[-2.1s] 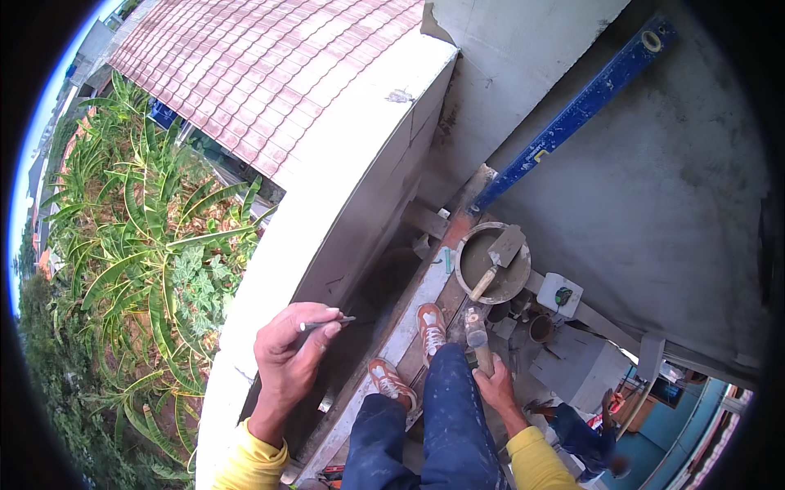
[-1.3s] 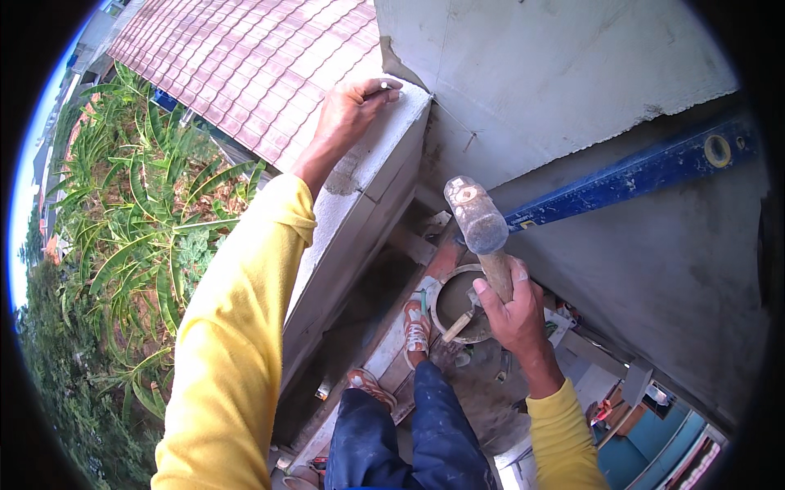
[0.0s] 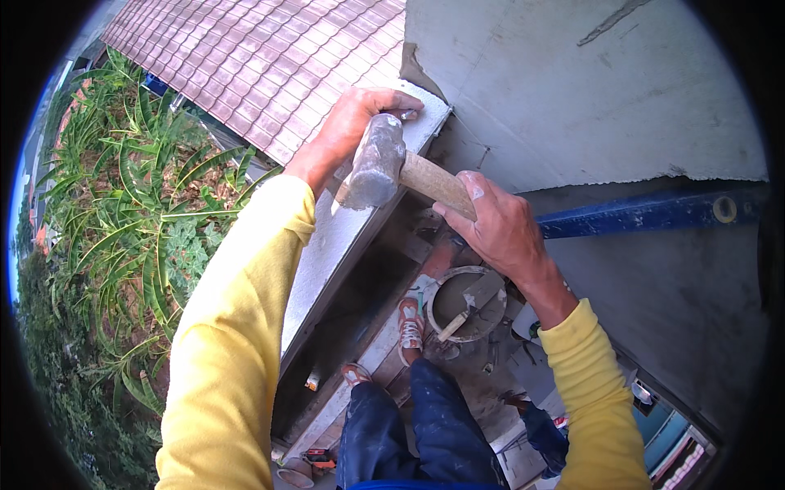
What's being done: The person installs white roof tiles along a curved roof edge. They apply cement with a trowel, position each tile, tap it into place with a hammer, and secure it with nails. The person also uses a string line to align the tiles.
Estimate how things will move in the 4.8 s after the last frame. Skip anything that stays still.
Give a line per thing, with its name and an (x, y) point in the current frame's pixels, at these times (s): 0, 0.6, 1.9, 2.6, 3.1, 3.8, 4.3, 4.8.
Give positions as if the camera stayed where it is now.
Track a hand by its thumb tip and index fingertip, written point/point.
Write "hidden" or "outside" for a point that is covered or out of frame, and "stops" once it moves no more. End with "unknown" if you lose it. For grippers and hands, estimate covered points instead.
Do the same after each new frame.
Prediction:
small sledgehammer with wooden handle: (411, 171) (409, 173) (424, 158) (432, 164) (444, 149) (431, 161) (447, 141) (441, 161)
left hand: (404, 119)/(420, 106) (399, 119)/(418, 105) (397, 174)/(368, 125) (391, 169)/(366, 125) (401, 170)/(368, 119) (385, 165)/(362, 124) (389, 166)/(371, 130) (389, 173)/(363, 125)
right hand: (444, 205)/(466, 173) (444, 208)/(463, 178) (460, 201)/(477, 175) (470, 206)/(481, 172) (478, 191)/(491, 164) (471, 195)/(482, 166) (483, 181)/(492, 154) (477, 194)/(485, 172)

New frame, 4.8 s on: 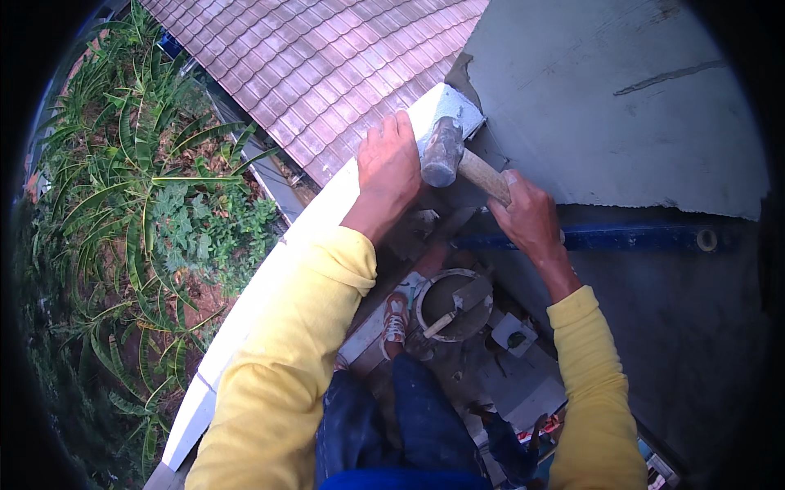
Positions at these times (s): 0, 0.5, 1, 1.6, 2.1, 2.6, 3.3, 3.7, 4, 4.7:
small sledgehammer with wooden handle: (464, 163) (458, 184) (453, 195) (463, 213) (460, 152) (461, 157) (513, 263) (529, 230) (497, 160) (530, 221)
right hand: (490, 198)/(502, 179) (484, 207)/(493, 187) (455, 215)/(468, 199) (454, 202)/(463, 194) (458, 188)/(468, 188) (460, 189)/(471, 184) (472, 209)/(480, 217) (479, 196)/(484, 206) (470, 184)/(473, 190) (478, 187)/(480, 198)

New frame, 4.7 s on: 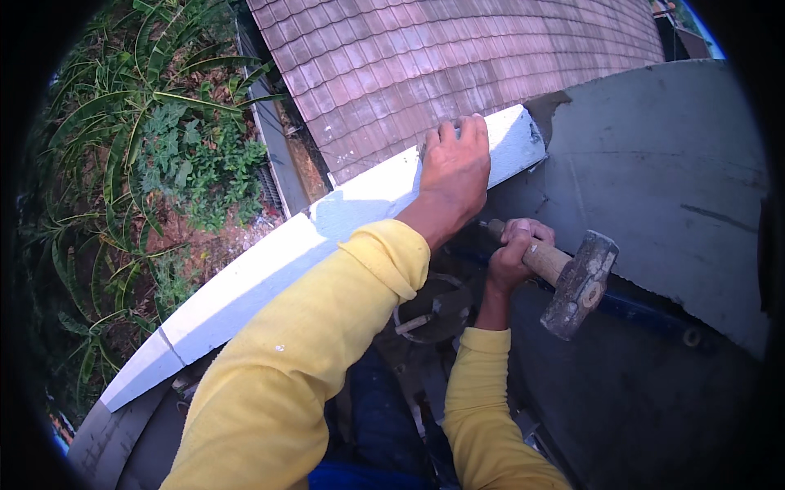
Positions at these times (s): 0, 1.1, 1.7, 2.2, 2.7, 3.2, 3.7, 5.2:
small sledgehammer with wooden handle: (558, 269) (566, 219) (566, 234) (542, 180) (554, 187) (560, 228) (560, 229) (391, 349)
left hand: (472, 181)/(475, 119) (470, 181)/(474, 123) (472, 181)/(477, 117) (474, 180)/(479, 117) (472, 183)/(475, 121) (472, 183)/(475, 120) (469, 181)/(473, 119) (470, 182)/(502, 130)
right hand: (521, 220)/(519, 231) (522, 214)/(523, 220) (521, 207)/(522, 212) (518, 200)/(518, 206) (521, 206)/(522, 211) (524, 214)/(526, 218) (519, 204)/(518, 209) (369, 364)/(374, 365)

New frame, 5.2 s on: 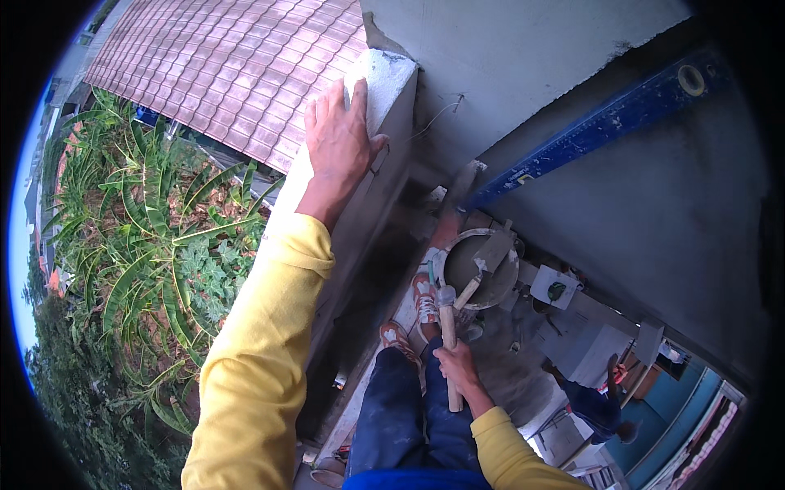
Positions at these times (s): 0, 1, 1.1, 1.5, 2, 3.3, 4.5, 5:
small sledgehammer with wooden handle: (449, 326) (428, 303) (425, 309) stops
trowel with wooden handle: (482, 267) (482, 267) (482, 267) (494, 268) (523, 282) (441, 86) (419, 94) (442, 88)
left hand: (382, 136)/(362, 81) (403, 439)/(382, 419) (406, 438)/(385, 420) (412, 436)/(392, 417) (424, 434)/(402, 419) (427, 424)/(406, 411) (419, 426)/(401, 411) (419, 425)/(400, 410)
right hand: (434, 351)/(441, 349) (423, 325)/(434, 318) (430, 325)/(436, 321) (484, 273)/(495, 279) (533, 288)/(536, 287) (438, 131)/(451, 116) (428, 142)/(436, 127) (463, 134)/(471, 116)

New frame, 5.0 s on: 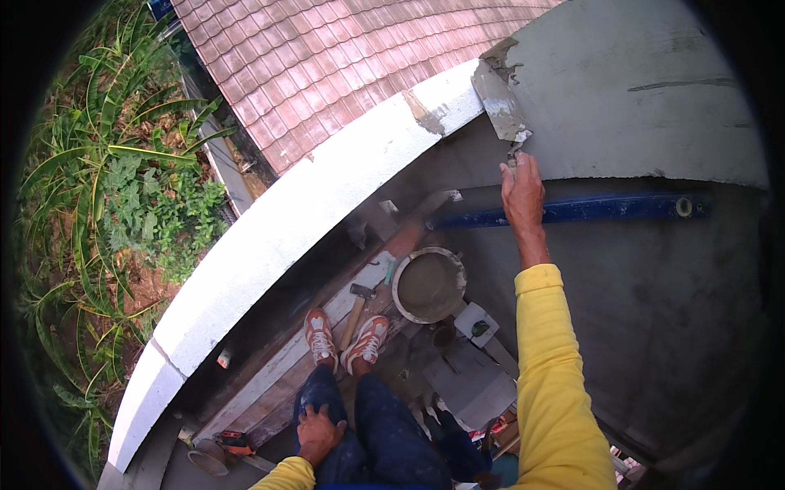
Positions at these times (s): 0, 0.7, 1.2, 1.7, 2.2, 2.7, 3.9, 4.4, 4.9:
trowel with wooden handle: (509, 122) (527, 104) (492, 141) (504, 122) (481, 129) (503, 127) (479, 160) (466, 171) (475, 238)
right hand: (506, 164)/(517, 154) (527, 138)/(537, 130) (486, 174)/(500, 166) (484, 162)/(499, 154) (478, 166)/(491, 158) (473, 159)/(490, 153) (451, 205)/(465, 196) (443, 218)/(457, 209) (436, 276)/(448, 265)

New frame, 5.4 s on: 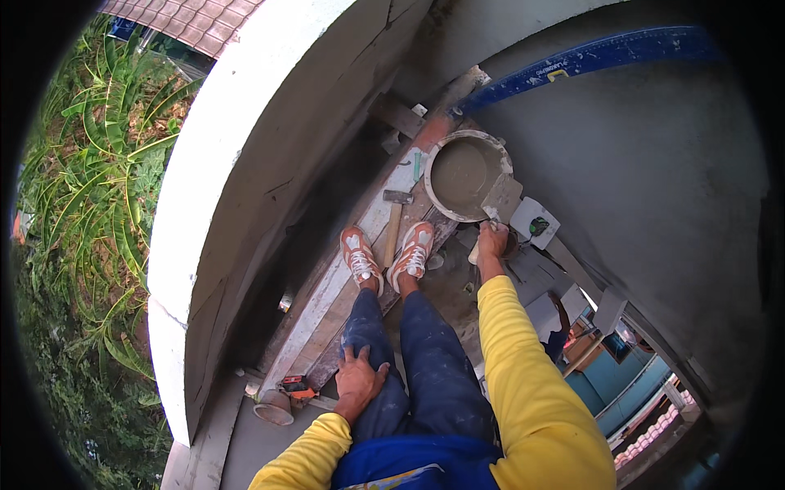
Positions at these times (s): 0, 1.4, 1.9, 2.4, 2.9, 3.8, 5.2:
trowel with wooden handle: (498, 212) (483, 188) (483, 188) (483, 188) (483, 188) (483, 188) hidden
thin white string line: hidden hidden hidden hidden hidden (249, 417) (298, 476)
left hand: (385, 368)/(364, 348) (400, 358)/(376, 345) (357, 364)/(336, 358) (295, 380)/(288, 375) (228, 377)/(225, 376) (232, 425)/(235, 423) (293, 464)/(301, 462)
right hand: (476, 218)/(484, 219) (424, 288)/(428, 284) (444, 305)/(447, 293) (436, 330)/(447, 314) (357, 366)/(365, 353) (253, 340)/(263, 340) (315, 276)/(322, 286)

